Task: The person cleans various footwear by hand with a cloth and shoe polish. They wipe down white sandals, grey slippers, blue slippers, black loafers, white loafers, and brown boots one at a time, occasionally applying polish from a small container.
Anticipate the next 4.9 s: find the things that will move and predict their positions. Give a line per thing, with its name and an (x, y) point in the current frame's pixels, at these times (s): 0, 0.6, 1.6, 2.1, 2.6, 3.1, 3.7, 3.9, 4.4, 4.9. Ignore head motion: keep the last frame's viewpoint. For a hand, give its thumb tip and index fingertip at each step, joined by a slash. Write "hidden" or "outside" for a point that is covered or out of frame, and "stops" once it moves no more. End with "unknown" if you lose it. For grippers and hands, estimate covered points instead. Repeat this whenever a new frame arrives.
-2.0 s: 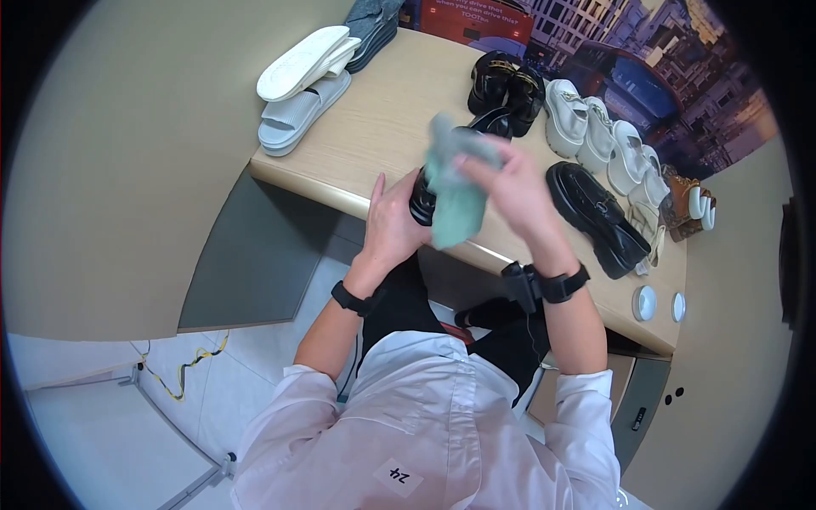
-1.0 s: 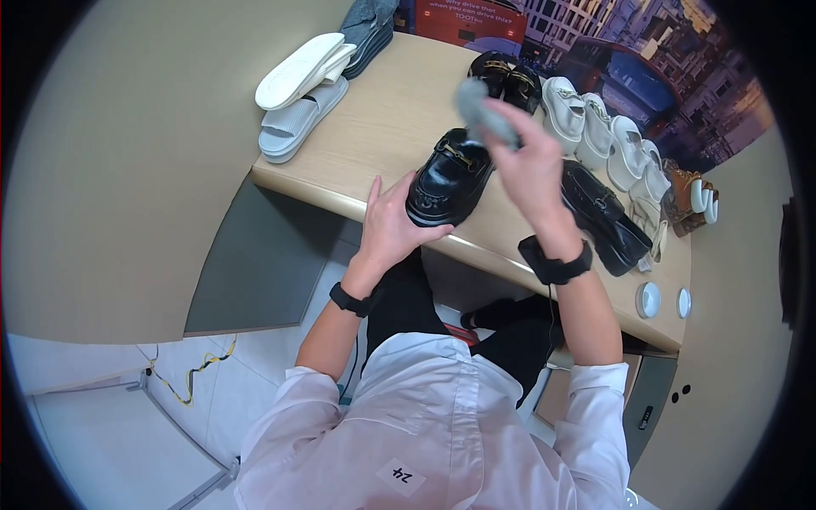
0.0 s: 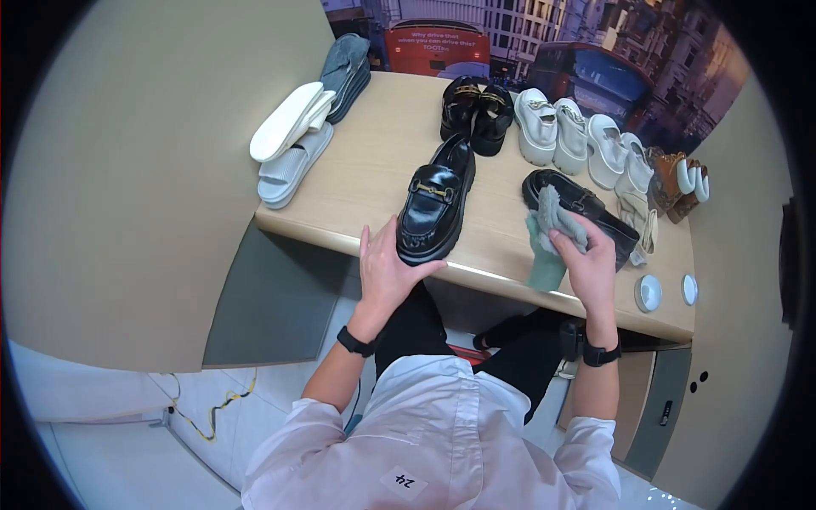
grey-green cleaning cloth: (552, 237) (581, 268) (570, 275) (574, 280) (572, 286) (601, 301) (615, 318) (612, 310) (628, 236) (598, 235)
black chunky loafer with thin gold bit: (436, 200) (467, 216) (459, 213) (418, 175) (411, 176) stops
left hand: (441, 263)/(396, 215) (406, 184)/(408, 124) (408, 220)/(410, 173) (392, 217)/(356, 198) (397, 221)/(355, 206) (519, 226)/(506, 162) (529, 225)/(537, 176) (533, 245)/(525, 197) (538, 264)/(532, 199) (538, 262)/(531, 197)
right hand: (553, 233)/(556, 213) (584, 268)/(583, 250) (575, 274)/(574, 256) (577, 280)/(576, 262) (575, 285)/(573, 270) (607, 303)/(605, 285) (623, 318)/(620, 301) (622, 310)/(619, 294) (632, 230)/(641, 219) (585, 247)/(600, 229)

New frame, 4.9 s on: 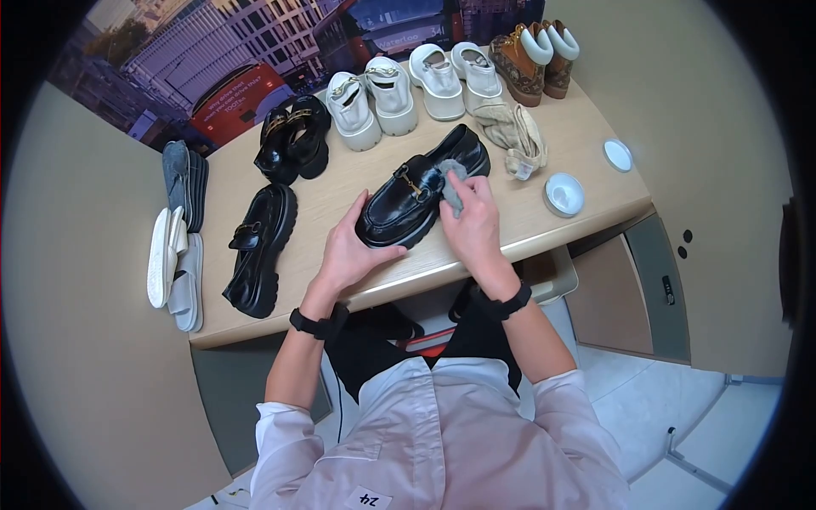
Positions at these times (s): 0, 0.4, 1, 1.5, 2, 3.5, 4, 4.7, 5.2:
grey-green cleaning cloth: (453, 182) (444, 210) (415, 233) (397, 249) (370, 244) (393, 195) (396, 232) (384, 240) (398, 198)
black chunky loafer with thin gold bit: (418, 190) (419, 188) (415, 186) (411, 184) (412, 183) (398, 203) (406, 182) (408, 181) (401, 197)
left hand: (402, 253)/(363, 193) (405, 254)/(361, 196) (405, 252)/(359, 199) (400, 246)/(344, 193) (396, 250)/(338, 195) (403, 253)/(364, 211) stops
right hand: (445, 204)/(451, 175) (436, 211)/(445, 186) (408, 249)/(416, 221) (396, 270)/(393, 241) (383, 267)/(372, 247) (393, 189)/(393, 177) (377, 213)/(381, 219) (366, 230)/(383, 222) (387, 188)/(396, 185)

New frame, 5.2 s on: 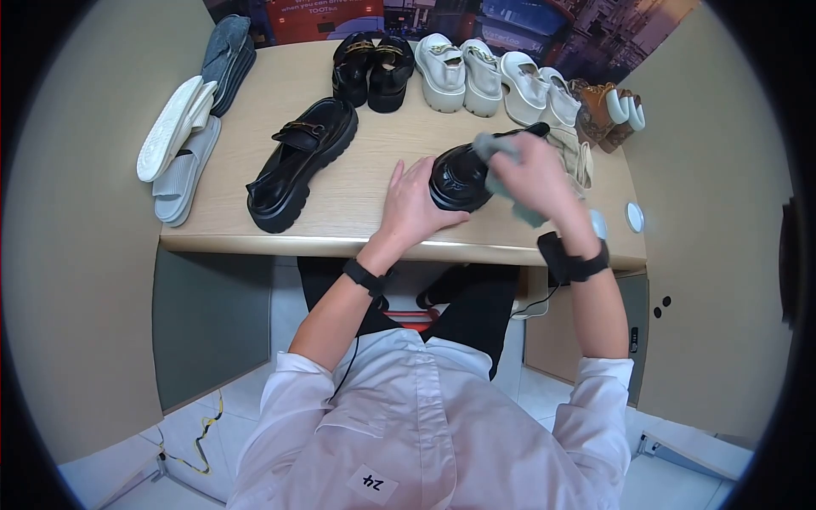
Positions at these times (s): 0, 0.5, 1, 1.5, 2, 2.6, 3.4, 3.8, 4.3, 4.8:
grey-green cleaning cloth: (500, 168) (565, 157) (547, 182) (499, 248) (504, 225) (473, 207) (546, 176) (488, 173) (497, 138) (499, 130)
black chunky loafer with thin gold bit: (482, 168) (489, 169) (467, 188) (473, 185) (456, 183) (460, 181) (458, 184) stops
left hand: (463, 216)/(441, 161) (458, 217)/(436, 161) (411, 222)/(405, 152) (421, 174)/(421, 147) (447, 251)/(422, 195) (452, 252)/(428, 205) (443, 247)/(416, 194) (436, 247)/(416, 193) stops
right hand: (499, 155)/(498, 156) (571, 132)/(554, 128) (546, 161)/(537, 163) (505, 233)/(494, 221) (502, 237)/(514, 210) (483, 231)/(479, 205) (548, 191)/(549, 169) (495, 194)/(493, 173) (509, 142)/(502, 132) (500, 133)/(497, 119)

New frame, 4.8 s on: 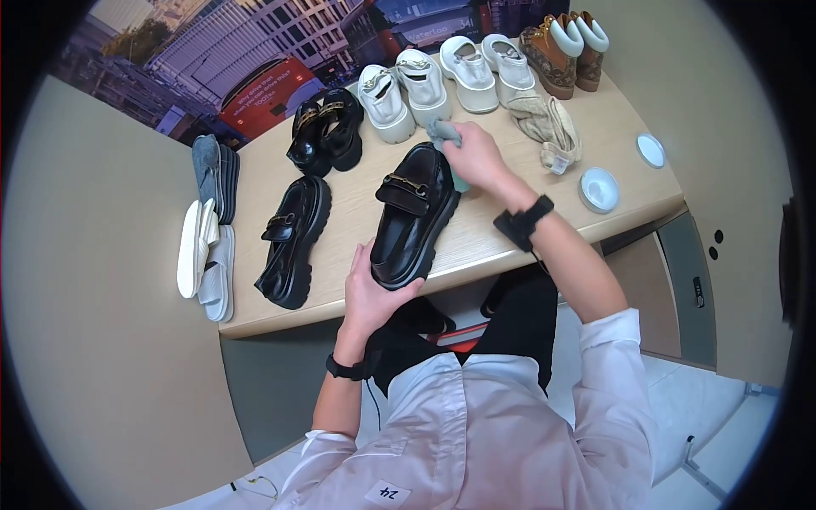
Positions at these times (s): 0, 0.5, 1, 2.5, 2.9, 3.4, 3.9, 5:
grey-green cleaning cloth: (445, 138) (487, 151) (466, 146) (410, 153) (483, 97) (450, 168) (481, 181) (431, 175)
right hand: (445, 142)/(440, 127) (488, 145)/(494, 126) (476, 144)/(469, 124) (431, 155)/(418, 141) (477, 95)/(486, 78) (449, 181)/(460, 158) (476, 185)/(483, 159) (434, 195)/(444, 171)

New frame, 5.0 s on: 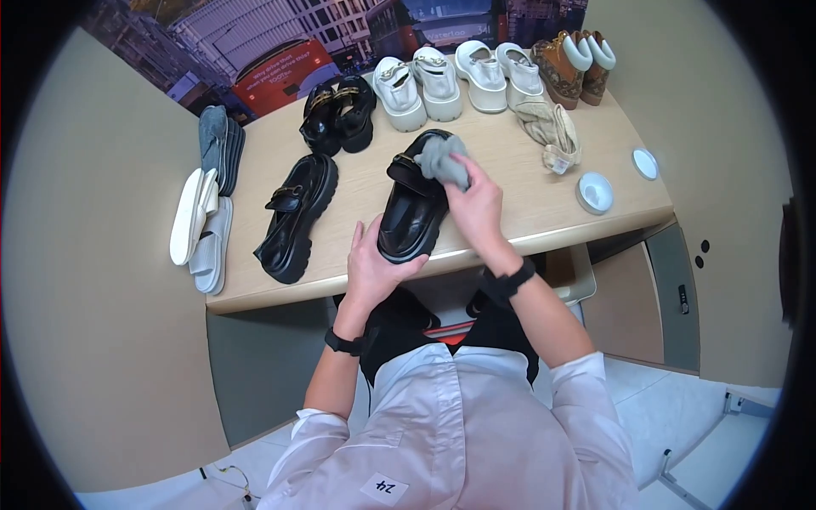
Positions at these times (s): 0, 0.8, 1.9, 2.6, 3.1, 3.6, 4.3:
grey-green cleaning cloth: (442, 161) (446, 210) (442, 194) (428, 226) (517, 201) (490, 223) (517, 196)
black chunky loafer with thin gold bit: (418, 198) (419, 194) (416, 196) (420, 190) (404, 203) (353, 211) (355, 208)
left hand: (423, 260)/(387, 217) (425, 258)/(386, 215) (424, 261)/(388, 215) (425, 262)/(386, 214) (409, 269)/(368, 226) (369, 269)/(336, 248) (374, 262)/(339, 246)
right hand: (444, 179)/(454, 159) (446, 221)/(451, 198) (446, 213)/(447, 188) (447, 238)/(435, 207) (517, 208)/(519, 190) (501, 224)/(500, 197) (526, 190)/(525, 174)

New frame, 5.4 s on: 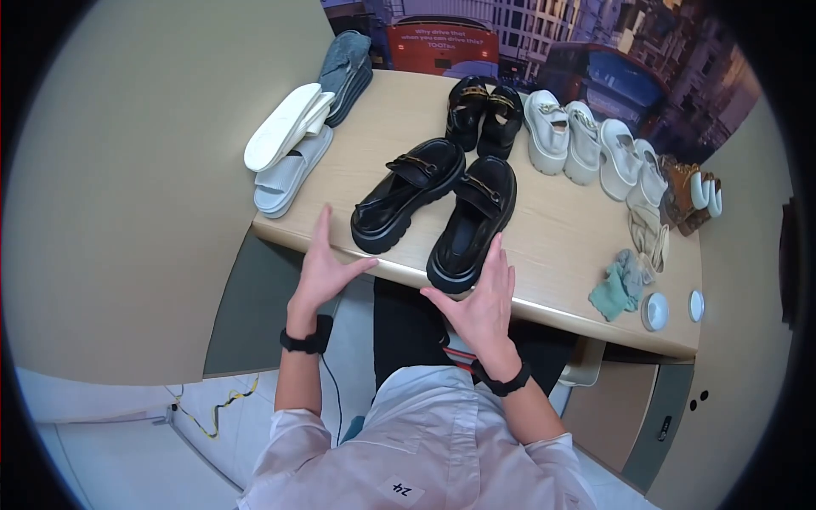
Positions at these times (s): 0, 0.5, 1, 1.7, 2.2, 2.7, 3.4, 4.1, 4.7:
black chunky loafer with thin gold bit: (408, 194) (378, 211) (350, 158) (377, 103) stops
black chunky loafer with thin gold bit: (473, 222) (452, 224) (415, 157) (423, 100) stops
black patent loafer with wide gold buckle: (465, 112) (465, 112) (465, 112) (465, 112) (467, 109) (467, 107) (472, 143) (460, 211) (450, 208)
black patent loafer with wide gold buckle: (501, 121) (501, 121) (501, 121) (501, 121) (501, 120) (502, 120) (538, 242) (570, 262) (575, 261)
left hand: (370, 254)/(328, 206) (371, 271)/(333, 237) (356, 206)/(325, 187) (376, 137)/(352, 131) (476, 144)/(439, 119) (479, 145)/(446, 122) (461, 186)/(439, 158) (453, 269)/(431, 224) (428, 249)/(415, 218)
right hand: (429, 291)/(503, 233) (429, 292)/(481, 223) (398, 209)/(435, 143) (408, 135)/(434, 94) (483, 144)/(536, 119) (484, 148)/(532, 119) (548, 294)/(593, 232) (584, 314)/(632, 268) (630, 308)/(645, 281)

